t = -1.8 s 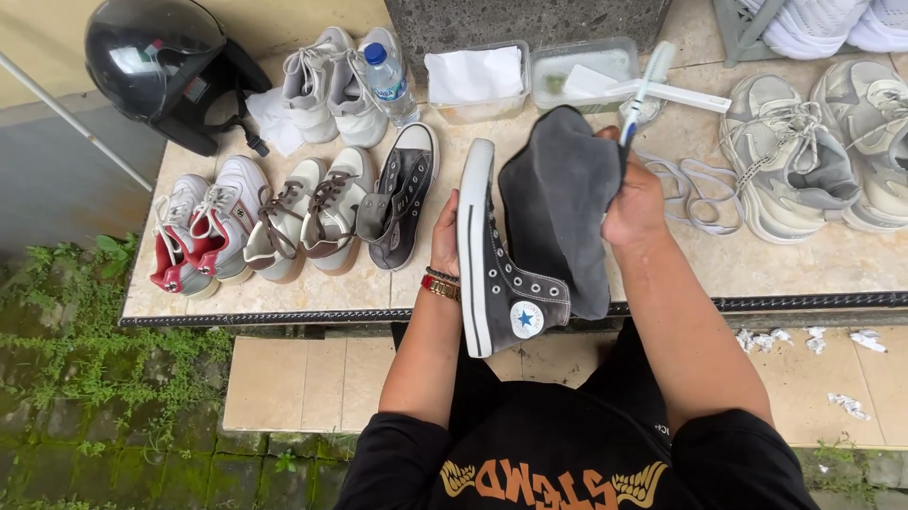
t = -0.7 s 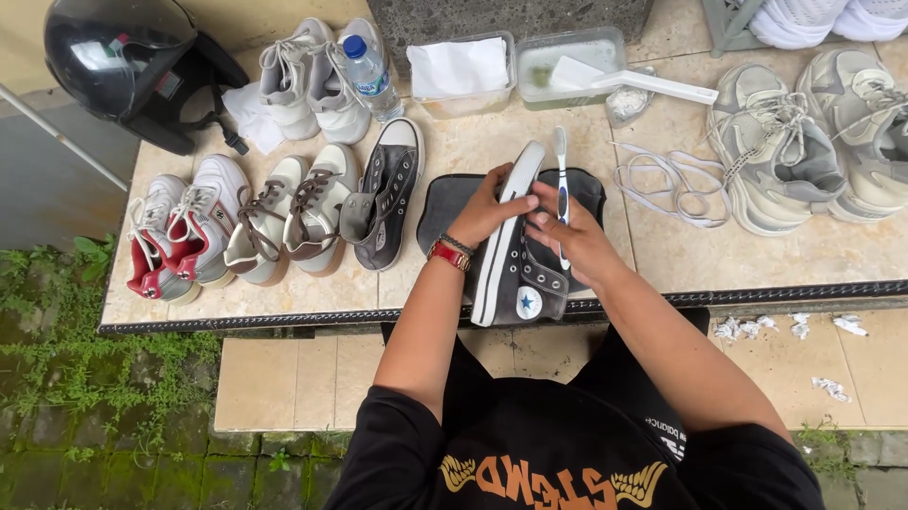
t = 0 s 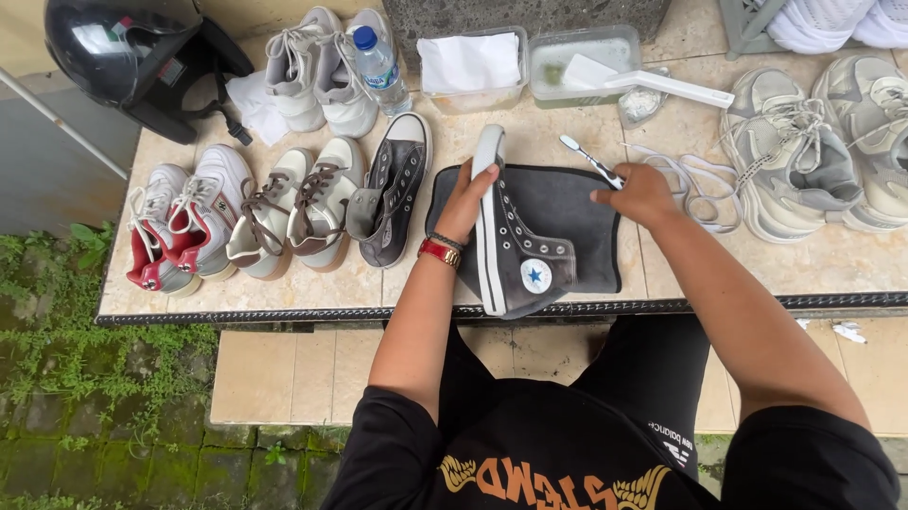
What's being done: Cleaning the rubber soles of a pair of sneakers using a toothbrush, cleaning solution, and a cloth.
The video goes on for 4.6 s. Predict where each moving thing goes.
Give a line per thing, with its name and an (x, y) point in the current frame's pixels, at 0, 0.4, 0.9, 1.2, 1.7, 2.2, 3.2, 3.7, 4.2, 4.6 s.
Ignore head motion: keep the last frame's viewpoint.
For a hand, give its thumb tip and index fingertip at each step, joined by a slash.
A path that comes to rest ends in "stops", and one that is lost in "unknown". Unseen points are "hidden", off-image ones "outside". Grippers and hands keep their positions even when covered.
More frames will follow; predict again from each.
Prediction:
dark gray high-top sneaker: (508, 234) (523, 242) (527, 241) (529, 231) (528, 217) (514, 213) (513, 221) (518, 218) (525, 213) (526, 210)
white and navy toothbrush: (603, 170) (549, 141) (575, 124) (569, 117) (570, 120) (558, 128) (550, 140) (561, 135) (557, 134) (607, 111)
gray and yellow cloth: (546, 224) (552, 220) (553, 208) (551, 203) (550, 201) (539, 198) (542, 202) (547, 200) (550, 199) (554, 188)
left hand: (498, 162)/(481, 155) (549, 187)/(536, 132) (547, 171)/(545, 129) (530, 166)/(531, 121) (526, 142)/(530, 111) (504, 144)/(517, 106) (500, 150)/(519, 111) (515, 149)/(530, 110) (512, 126)/(534, 109) (539, 159)/(527, 106)
right hand: (596, 192)/(614, 186) (527, 165)/(553, 173) (540, 139)/(548, 139) (535, 132)/(548, 126) (539, 130)/(544, 125) (531, 141)/(545, 135) (522, 159)/(532, 151) (531, 147)/(539, 140) (532, 140)/(532, 130) (574, 120)/(576, 119)

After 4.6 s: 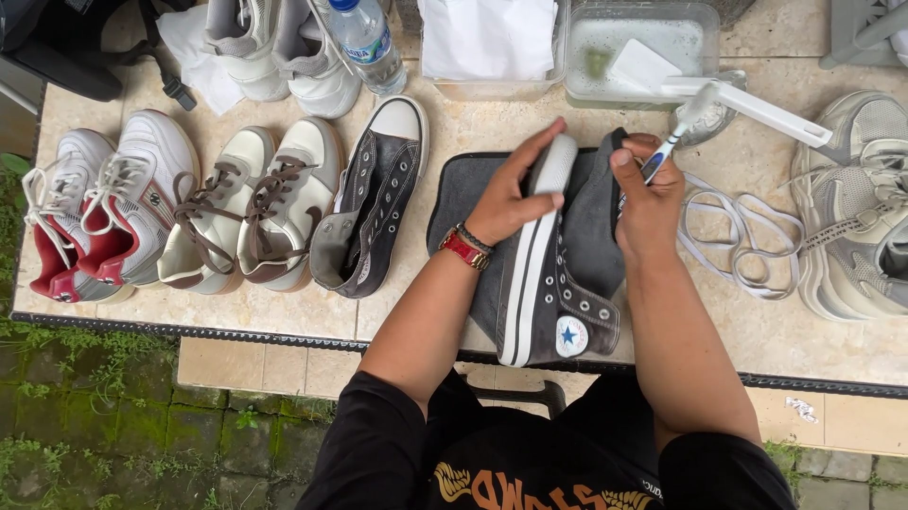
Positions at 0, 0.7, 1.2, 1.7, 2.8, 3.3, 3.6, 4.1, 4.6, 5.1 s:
white and navy toothbrush: (665, 147) (627, 170) (628, 143) (639, 136) (629, 145) (592, 158) (580, 180) (591, 154) (604, 161) (578, 202)
gray and yellow cloth: (579, 234) (580, 243) (585, 247) (585, 245) (562, 223) stops
left hand: (567, 199)/(561, 124) (542, 159)/(562, 131) (583, 205)/(575, 135) (571, 205)/(572, 143) (531, 176)/(533, 116) (519, 169)/(542, 117) (483, 147)/(535, 118) (491, 150)/(541, 116) (496, 143)/(536, 124) (491, 143)/(534, 123)
right hand: (620, 152)/(621, 148) (573, 177)/(583, 165) (590, 149)/(594, 147) (600, 142)/(602, 141) (634, 156)/(631, 138) (599, 174)/(594, 159) (588, 189)/(583, 173) (601, 169)/(598, 154) (620, 188)/(614, 157) (604, 217)/(594, 197)

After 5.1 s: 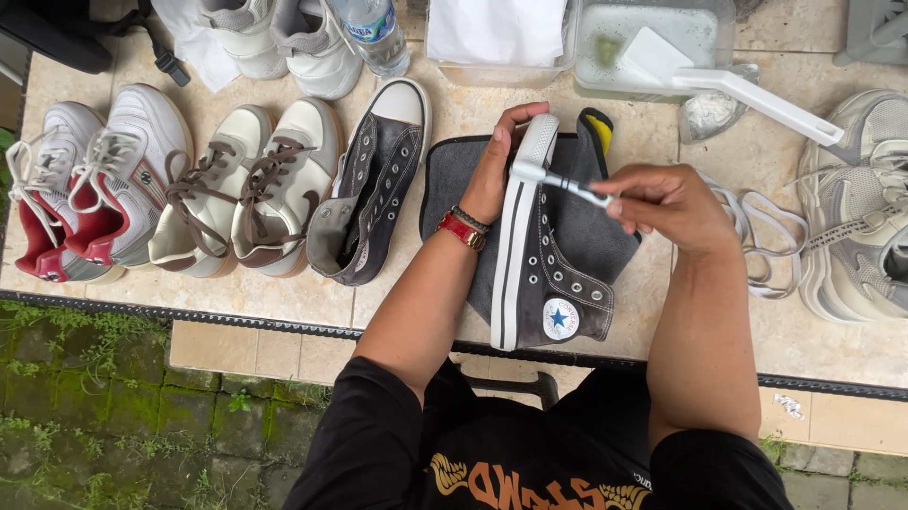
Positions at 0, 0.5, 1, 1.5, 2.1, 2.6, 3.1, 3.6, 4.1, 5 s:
white and navy toothbrush: (585, 193) (585, 195) (586, 195) (603, 152) (612, 126) (625, 140) (610, 175) (613, 153) (620, 170) (628, 167)
left hand: (497, 128)/(542, 109) (495, 128)/(543, 108) (497, 127)/(541, 108) (499, 130)/(544, 112) (514, 128)/(542, 107) (504, 121)/(539, 100) (504, 122)/(539, 101) (513, 124)/(542, 101) (514, 127)/(542, 104) (538, 138)/(553, 109)
right hand: (610, 208)/(601, 187) (608, 210)/(601, 187) (614, 210)/(607, 190) (623, 176)/(620, 153) (650, 156)/(658, 145) (656, 155)/(664, 141) (626, 174)/(637, 168) (637, 157)/(645, 153) (643, 167)/(653, 160) (649, 148)/(654, 156)

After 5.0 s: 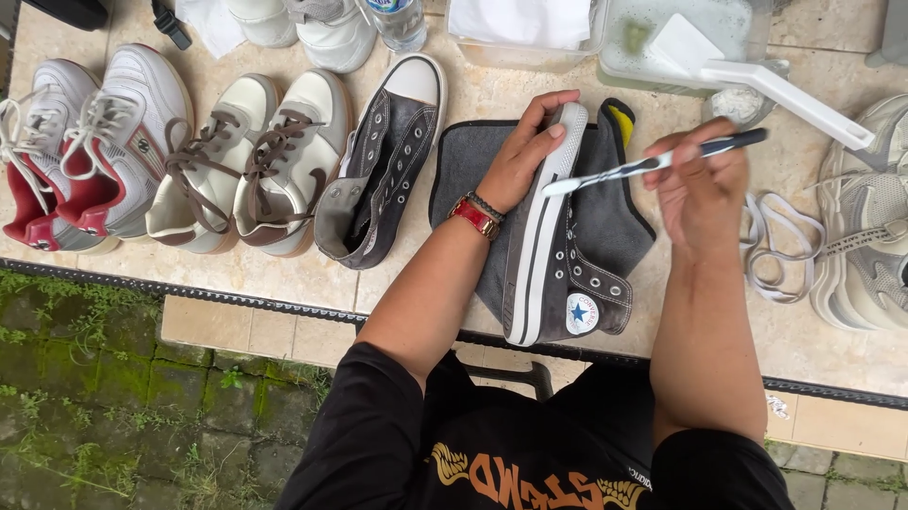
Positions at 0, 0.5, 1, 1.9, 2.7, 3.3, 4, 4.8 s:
white and navy toothbrush: (654, 163) (612, 202) (638, 167) (646, 160) (647, 156) (635, 167) (629, 163) (630, 162)
right hand: (678, 144)/(682, 152) (620, 180)/(622, 186) (660, 153)/(670, 154) (674, 146)/(682, 152) (677, 143)/(685, 150) (658, 152)/(670, 154) stops

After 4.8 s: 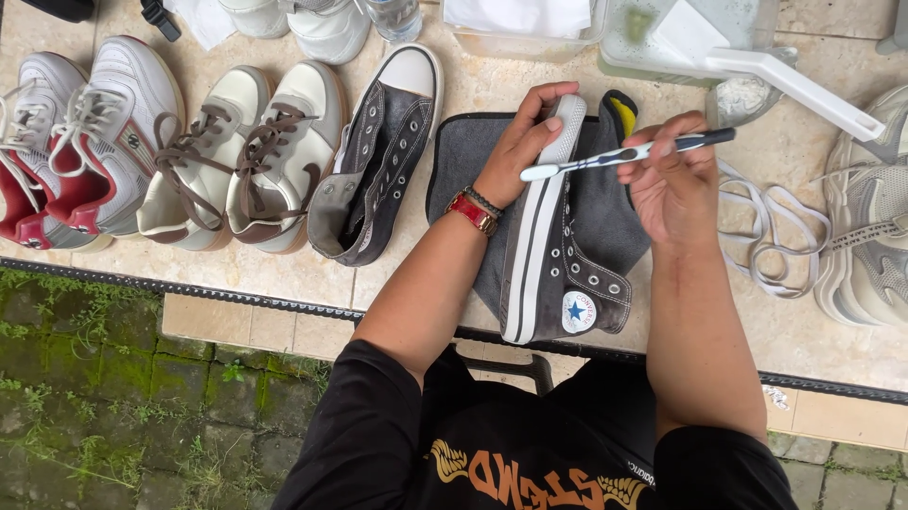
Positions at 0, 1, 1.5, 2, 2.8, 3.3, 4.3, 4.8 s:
white and navy toothbrush: (629, 154) (645, 154) (649, 151) (647, 149) (632, 159) (669, 141) (656, 146) (639, 162)
right hand: (657, 142)/(662, 146) (673, 137)/(683, 138) (676, 129)/(688, 136) (676, 128)/(687, 136) (654, 142)/(664, 145) (704, 120)/(714, 118) (682, 129)/(696, 133) (661, 145)/(671, 141)

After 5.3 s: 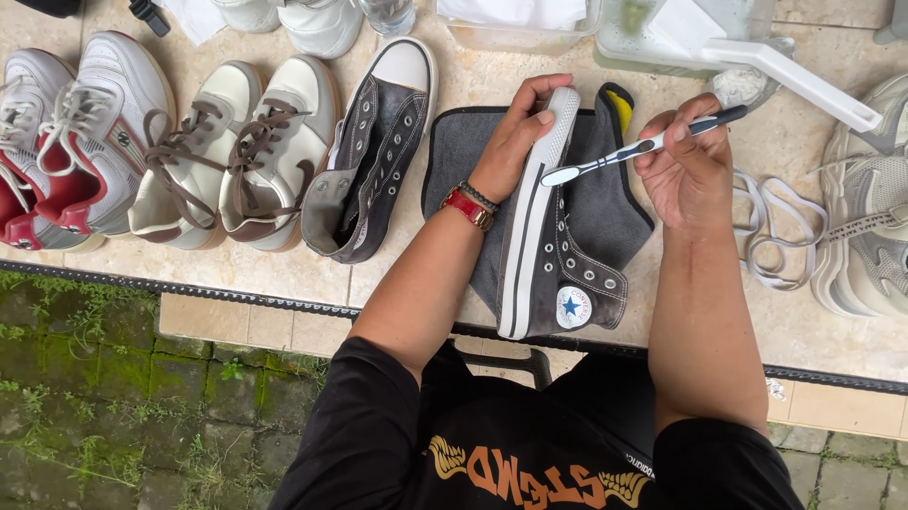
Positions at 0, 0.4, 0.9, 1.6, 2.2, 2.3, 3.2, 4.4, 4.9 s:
white and navy toothbrush: (644, 146) (643, 157) (618, 186) (625, 169) (632, 156) (614, 183) (647, 148) (649, 153) (651, 157)
right hand: (670, 125)/(683, 127) (663, 141)/(676, 135) (623, 169)/(640, 159) (637, 150)/(654, 147) (654, 140)/(667, 142) (619, 164)/(632, 163) (674, 131)/(691, 134) (677, 132)/(691, 139) (675, 143)/(694, 145)

